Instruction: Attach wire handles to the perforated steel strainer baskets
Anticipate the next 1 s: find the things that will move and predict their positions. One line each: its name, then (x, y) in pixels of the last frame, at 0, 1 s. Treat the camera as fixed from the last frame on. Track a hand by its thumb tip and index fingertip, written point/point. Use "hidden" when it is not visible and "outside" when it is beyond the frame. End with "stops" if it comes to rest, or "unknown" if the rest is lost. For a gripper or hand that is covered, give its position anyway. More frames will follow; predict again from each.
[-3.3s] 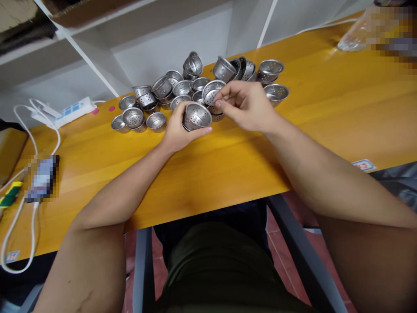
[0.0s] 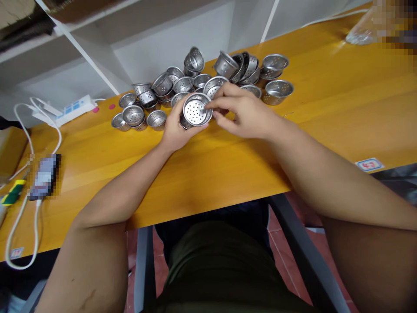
perforated steel strainer basket: (196, 110) (214, 84)
left hand: (207, 131)/(196, 96) (212, 144)/(206, 119)
right hand: (206, 121)/(202, 116) (216, 96)/(211, 87)

